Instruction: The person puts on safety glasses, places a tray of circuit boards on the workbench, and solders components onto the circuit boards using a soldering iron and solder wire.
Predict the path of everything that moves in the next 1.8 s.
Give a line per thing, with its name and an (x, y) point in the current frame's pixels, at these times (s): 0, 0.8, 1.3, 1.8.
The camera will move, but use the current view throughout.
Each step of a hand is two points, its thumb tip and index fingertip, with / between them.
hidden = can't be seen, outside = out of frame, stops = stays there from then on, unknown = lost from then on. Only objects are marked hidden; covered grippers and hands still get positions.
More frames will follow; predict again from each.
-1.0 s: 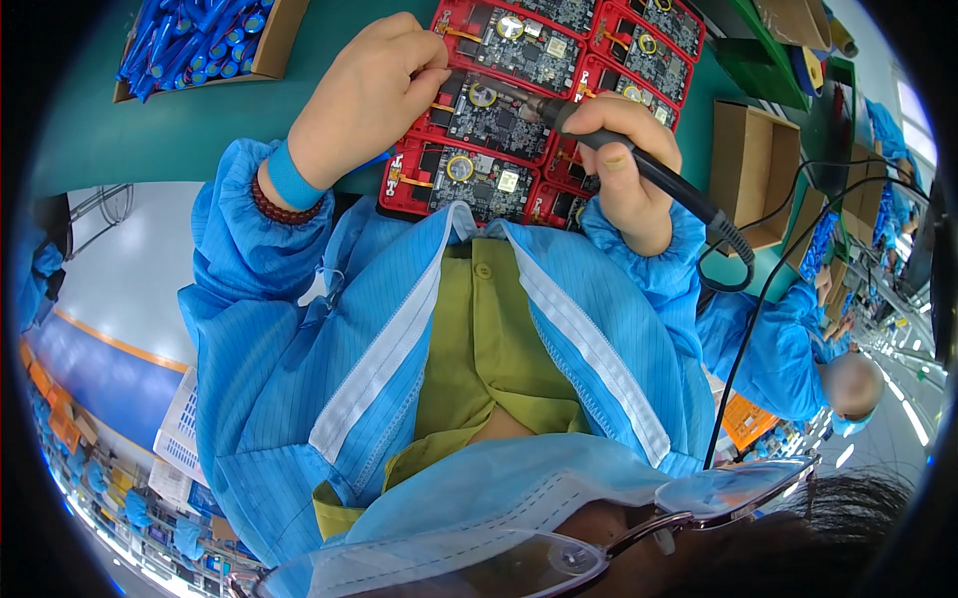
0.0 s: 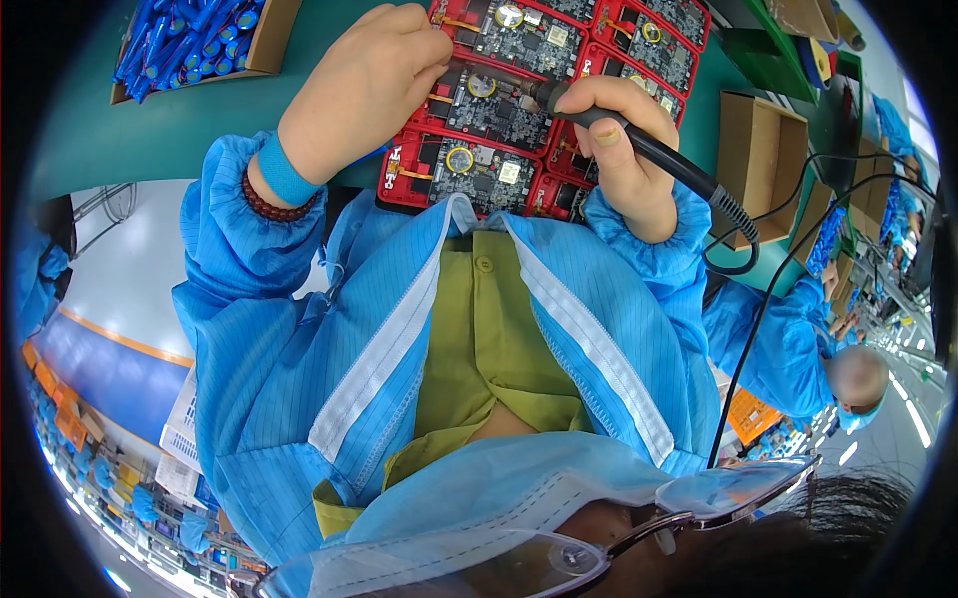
black soldering iron: (602, 120) (677, 144) (872, 226) hidden
right hand: (581, 125)/(562, 103) (701, 170)/(658, 119) (887, 254)/(885, 217) unknown

